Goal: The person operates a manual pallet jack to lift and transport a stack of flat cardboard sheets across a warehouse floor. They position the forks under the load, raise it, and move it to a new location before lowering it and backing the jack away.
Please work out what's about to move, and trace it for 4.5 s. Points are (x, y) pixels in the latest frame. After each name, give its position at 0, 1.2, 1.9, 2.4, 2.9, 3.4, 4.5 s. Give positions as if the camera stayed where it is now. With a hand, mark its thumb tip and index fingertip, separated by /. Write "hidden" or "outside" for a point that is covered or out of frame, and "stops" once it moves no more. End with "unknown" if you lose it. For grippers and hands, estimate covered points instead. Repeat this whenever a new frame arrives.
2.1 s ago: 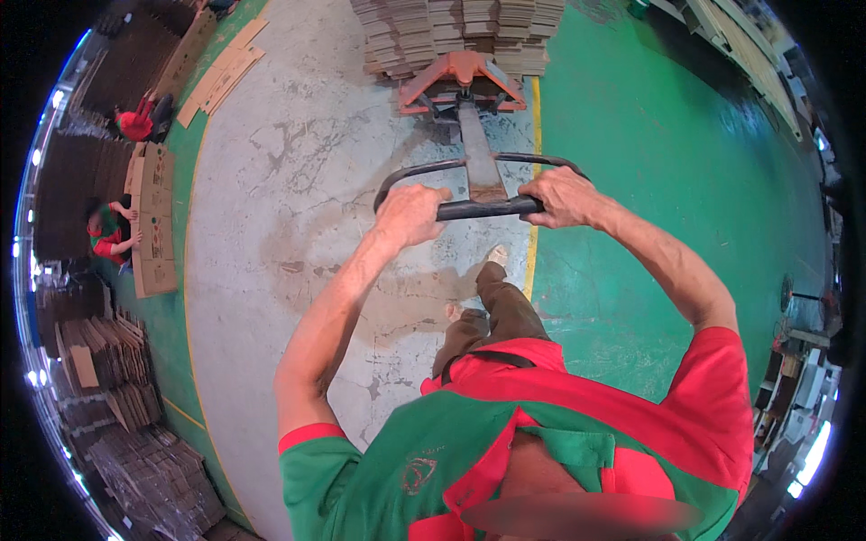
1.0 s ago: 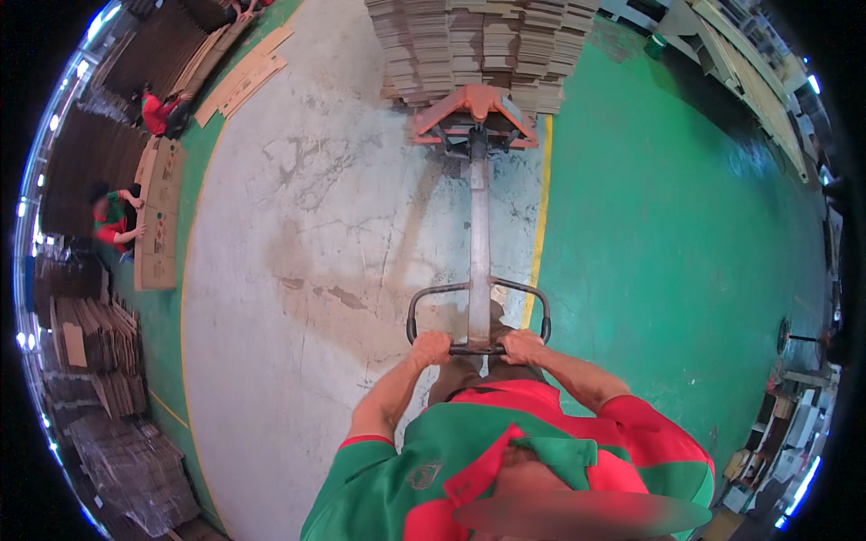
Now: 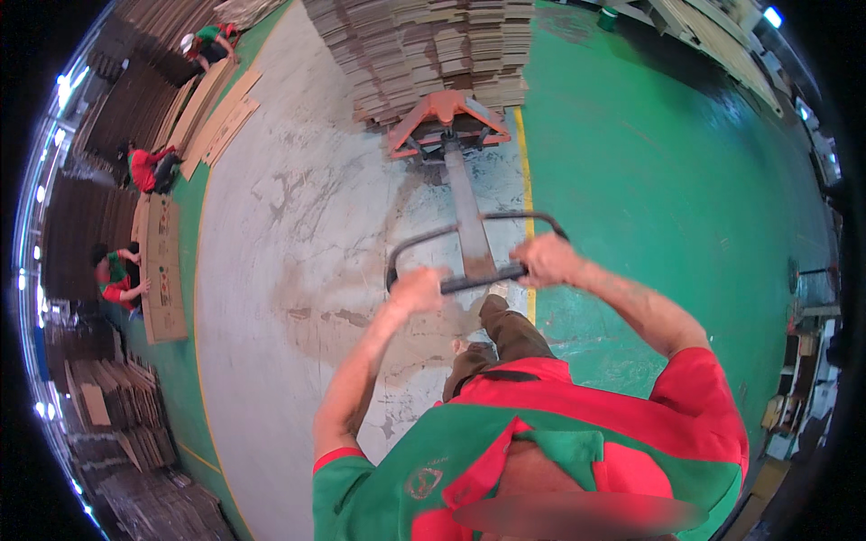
orange manual pallet jack: (451, 139) (452, 109) (427, 112) (419, 110) (416, 102) (424, 98) (401, 73)
tall stack of flat cardboard sheets: (426, 47) outside outside outside outside outside outside
left hand: (448, 297)/(447, 274) (288, 183)/(284, 161) (255, 64)/(244, 46) (236, 65)/(223, 52) (233, 53)/(220, 43) (240, 47)/(224, 33) (234, 23)/(223, 13)
right hand: (522, 282)/(518, 259) (382, 158)/(401, 129) (349, 4)/outside outside outside outside outside

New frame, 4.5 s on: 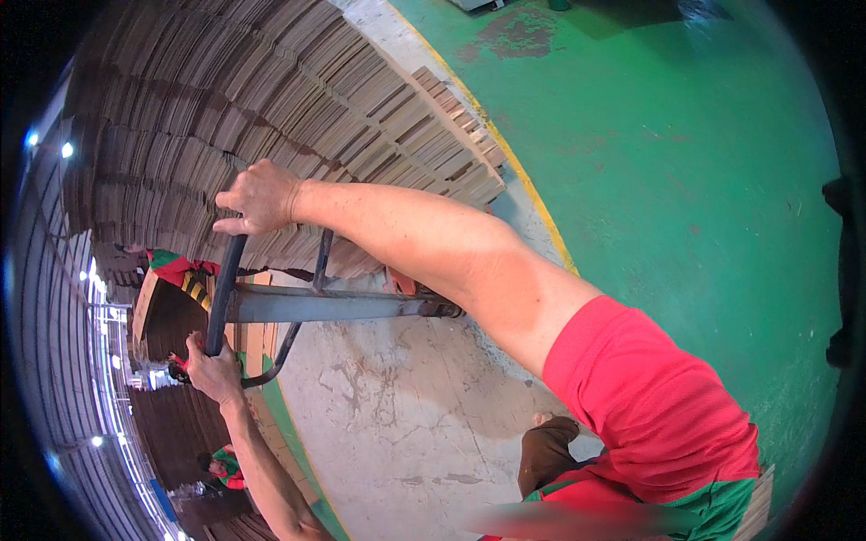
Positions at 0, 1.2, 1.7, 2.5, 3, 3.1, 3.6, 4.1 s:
orange manual pallet jack: (406, 306) (367, 249) (345, 222) (338, 214) (346, 218) (350, 216) (327, 183) (313, 150)
tall stack of flat cardboard sheets: (257, 122) (253, 91) (269, 72) (234, 89) (281, 104) (271, 97) (300, 103) (299, 100)
left hand: (216, 338)/(198, 334) (211, 238)/(197, 235) (198, 216)/(186, 211) (227, 191)/(214, 187) (263, 152)/(252, 149) (262, 142)/(254, 139) (248, 121)/(239, 118) (243, 93)/(234, 87)
right hand: (221, 231)/(245, 207) (226, 154)/(247, 141) (215, 146)/(234, 135) (248, 113)/(266, 102) (311, 55)/(321, 45) (320, 48)/(328, 40) (298, 41)/(312, 30) (275, 42)/(289, 38)

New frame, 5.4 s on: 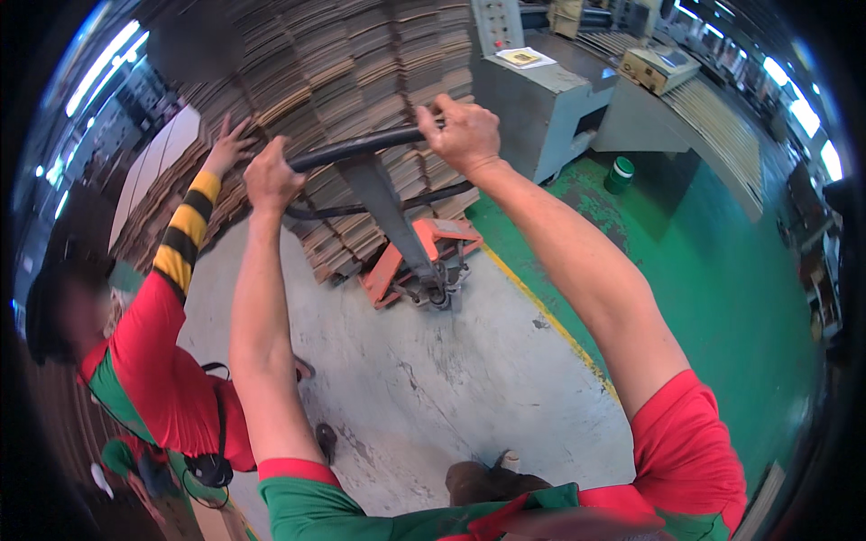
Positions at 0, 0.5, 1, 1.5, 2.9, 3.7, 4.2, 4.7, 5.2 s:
orange manual pallet jack: (424, 268) (425, 190) (419, 150) (388, 124) (356, 113) (323, 91) (309, 77) (299, 77) (297, 81)
tall stack of flat cardboard sheets: (338, 95) (332, 31) (338, 13) (332, 10) (310, 38) (302, 42) (298, 50) (267, 37) (270, 15)
left hand: (295, 168)/(286, 141) (309, 131)/(298, 111) (301, 102)/(288, 87) (267, 101)/(258, 90) (302, 78)/(290, 74) (279, 61)/(268, 60) (266, 49)/(260, 47) (245, 70)/(237, 62) (230, 70)/(225, 64)
right hand: (417, 111)/(437, 116) (408, 72)/(423, 74) (381, 45)/(394, 50) (338, 42)/(350, 45) (349, 33)/(352, 34) (323, 23)/(327, 24) (313, 14)/(318, 16) (282, 31)/(289, 31) (267, 36)/(274, 37)

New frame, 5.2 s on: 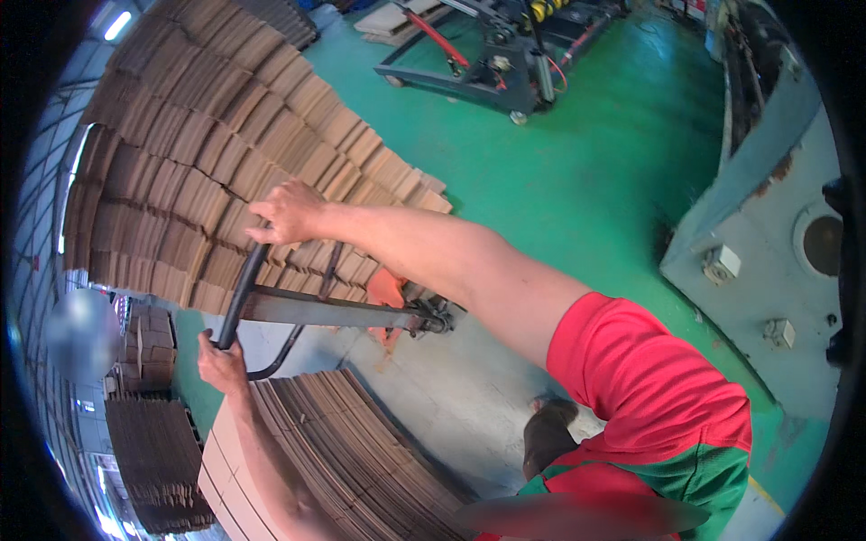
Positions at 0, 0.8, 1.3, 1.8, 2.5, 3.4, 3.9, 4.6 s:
orange manual pallet jack: (409, 318) (395, 286) (386, 257) (372, 241) (348, 229) (298, 236) (336, 225) (357, 227)
tall stack of flat cardboard sheets: (223, 156) (299, 197) (276, 171) (262, 162) (306, 151) (280, 188) (292, 172) (314, 167)
left hand: (229, 333)/(211, 330) (266, 252)/(249, 258) (272, 219)/(256, 225) (279, 193)/(266, 197) (257, 174)/(249, 173) (303, 243)/(298, 239) (333, 279)/(334, 269) (346, 285)/(350, 280)
right hand: (254, 235)/(273, 220) (306, 130)/(305, 120) (307, 107)/(305, 96) (326, 90)/(330, 90) (326, 72)/(327, 64) (398, 182)/(407, 182) (373, 285)/(394, 286) (347, 311)/(372, 318)

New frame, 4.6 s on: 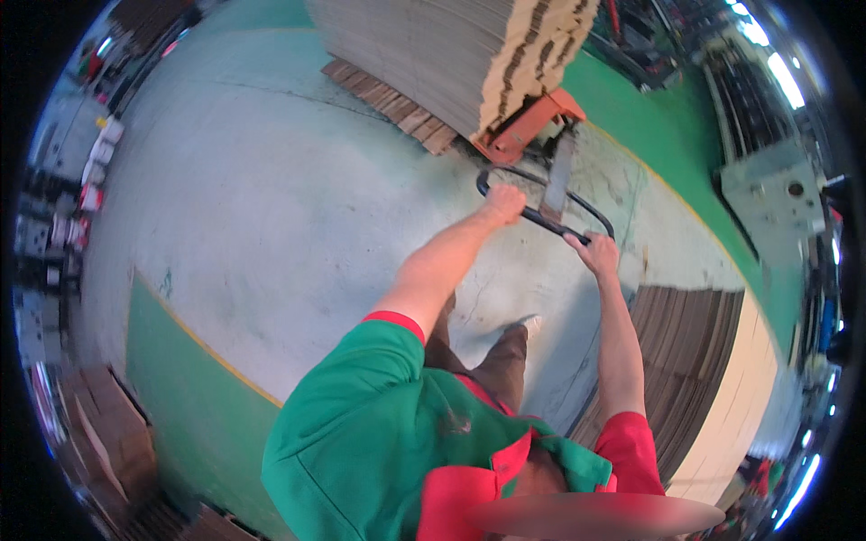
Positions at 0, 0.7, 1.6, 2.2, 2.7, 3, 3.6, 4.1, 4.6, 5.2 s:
orange manual pallet jack: (555, 135) (549, 133) (539, 156) (540, 164) (543, 148) (526, 106) (516, 103) (527, 112) (528, 126) (546, 157)
tall stack of flat cardboard sheets: (467, 57) outside (441, 20) (456, 10) outside outside outside outside outside (501, 2)
left hand: (513, 213)/(513, 207) (456, 221)/(455, 216) (374, 284)/(376, 282) (395, 289)/(402, 283) (389, 260)/(397, 252) (377, 111)/(390, 102) (441, 164)/(434, 151) (447, 192)/(439, 184) (457, 236)/(447, 229) (505, 321)/(491, 308)
right hand: (567, 235)/(586, 239) (515, 251)/(541, 257) (425, 341)/(450, 343) (450, 317)/(474, 323) (446, 294)/(475, 301) (436, 121)/(455, 118) (498, 179)/(512, 170) (505, 206)/(521, 195) (518, 249)/(535, 235) (576, 310)/(587, 290)

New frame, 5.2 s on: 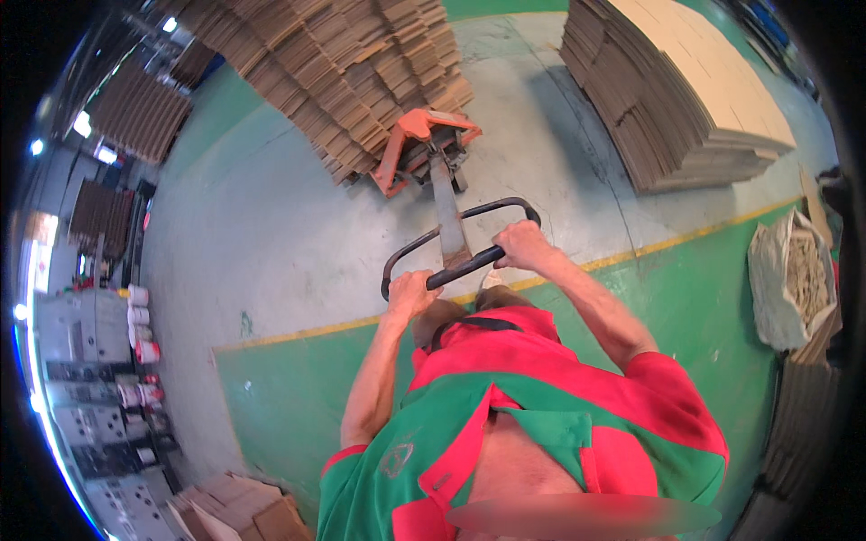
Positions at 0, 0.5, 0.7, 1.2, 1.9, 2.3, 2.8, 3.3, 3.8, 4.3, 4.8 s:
orange manual pallet jack: (436, 160) (472, 229) (483, 305) (528, 341) (559, 342) (614, 364) (659, 424) (777, 411) (787, 448) (783, 479) hidden
tall stack of flat cardboard sheets: (345, 68) (408, 141) (415, 194) (472, 240) (536, 265) (627, 281) (709, 378) (818, 375) hidden hidden hidden
left hand: (440, 288)/(431, 281) (491, 331)/(488, 324) (523, 378)/(520, 375) (577, 379)/(574, 375) (604, 369)/(601, 367) (661, 389)/(658, 387) (678, 445)/(676, 442) (759, 446)/(757, 445) (770, 474)/(768, 473) (765, 498)/(764, 499) (766, 510)/(764, 511)
right hand: (498, 267)/(507, 247) (571, 282)/(576, 271) (595, 337)/(600, 325) (634, 333)/(637, 314) (653, 322)/(654, 306) (702, 329)/(705, 313) (721, 396)/(728, 385) (791, 386)/(795, 380) (797, 421)/(801, 418) (792, 458)/(796, 455) unknown

